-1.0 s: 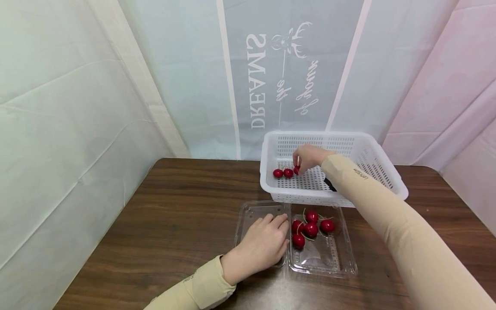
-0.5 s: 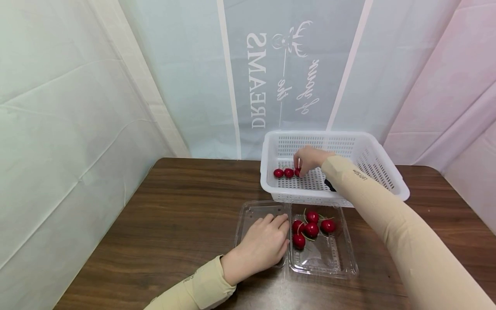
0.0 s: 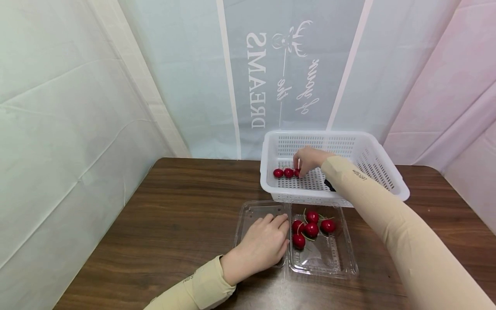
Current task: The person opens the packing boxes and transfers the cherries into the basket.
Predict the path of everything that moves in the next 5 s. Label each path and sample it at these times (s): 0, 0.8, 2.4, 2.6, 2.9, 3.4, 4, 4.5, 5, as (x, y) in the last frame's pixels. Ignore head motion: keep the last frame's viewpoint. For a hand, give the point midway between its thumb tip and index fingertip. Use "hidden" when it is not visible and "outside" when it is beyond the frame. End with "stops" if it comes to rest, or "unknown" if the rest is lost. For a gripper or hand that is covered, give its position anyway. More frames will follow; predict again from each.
right hand: (304, 175) (302, 172) (302, 165) (303, 167) (305, 170) (311, 176) (313, 190) (319, 204) (322, 219)

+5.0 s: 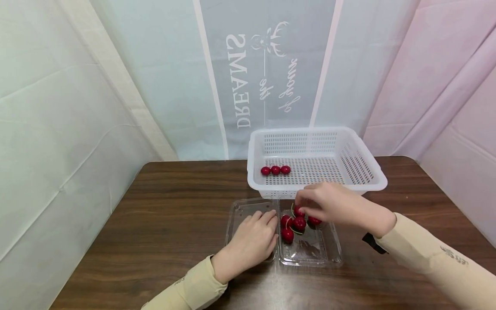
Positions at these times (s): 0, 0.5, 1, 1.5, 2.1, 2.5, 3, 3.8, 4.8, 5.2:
red cherry with stem: (288, 235) (288, 235) (288, 235) (288, 235) (287, 237) (288, 240) (288, 241) (290, 242) (295, 230) (298, 219)
right hand: (304, 211) (302, 223) (300, 231) (297, 236) (294, 239) (295, 244) (295, 244) (296, 245) (297, 235) (302, 223)

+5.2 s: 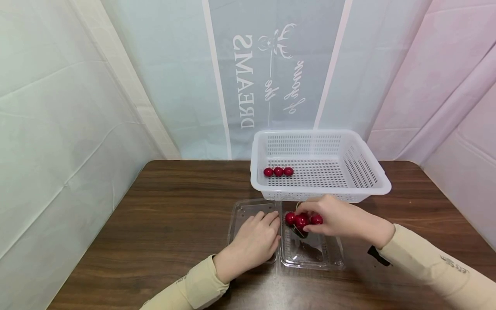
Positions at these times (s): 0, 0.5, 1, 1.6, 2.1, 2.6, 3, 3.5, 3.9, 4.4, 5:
red cherry with stem: (301, 221) (305, 210) (307, 198) (310, 186) (311, 176) (308, 169) (306, 162) (304, 158) (303, 156) (300, 156) (298, 158)
right hand: (305, 225) (308, 213) (310, 202) (314, 191) (314, 181) (312, 173) (310, 167) (308, 161) stops

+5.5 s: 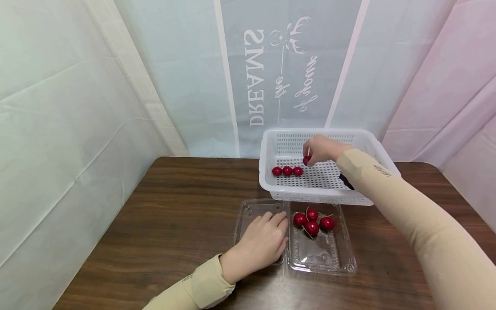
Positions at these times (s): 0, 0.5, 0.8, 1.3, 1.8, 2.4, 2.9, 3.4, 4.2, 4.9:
red cherry with stem: (307, 160) (307, 163) (306, 167) (307, 169) (307, 171) stops
right hand: (313, 163) (313, 167) (313, 169) (314, 172) (313, 174) (313, 174) (313, 173) (311, 169) stops

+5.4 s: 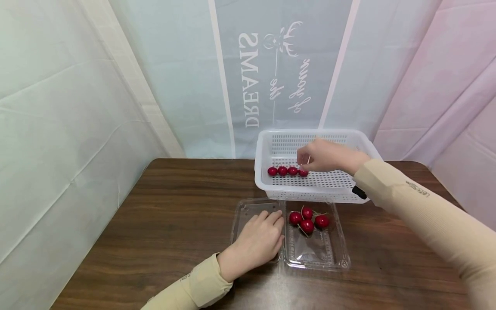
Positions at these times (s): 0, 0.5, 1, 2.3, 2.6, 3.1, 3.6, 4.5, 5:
right hand: (305, 169) (307, 176) (310, 183) (316, 213) (316, 219) (315, 224) (314, 227) (311, 232) (310, 233)

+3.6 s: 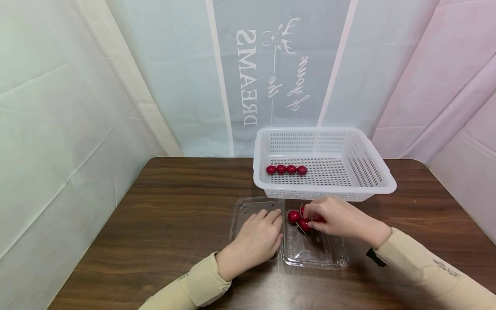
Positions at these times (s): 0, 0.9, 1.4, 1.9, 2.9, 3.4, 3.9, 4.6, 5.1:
red cherry with stem: (305, 225) (305, 226) (305, 228) (305, 228) (310, 220) (316, 214) (319, 208) (324, 210) (324, 201)
right hand: (313, 225) (309, 231) (308, 232) (308, 232) (313, 225) (319, 220) (324, 215) (328, 216) (329, 207)

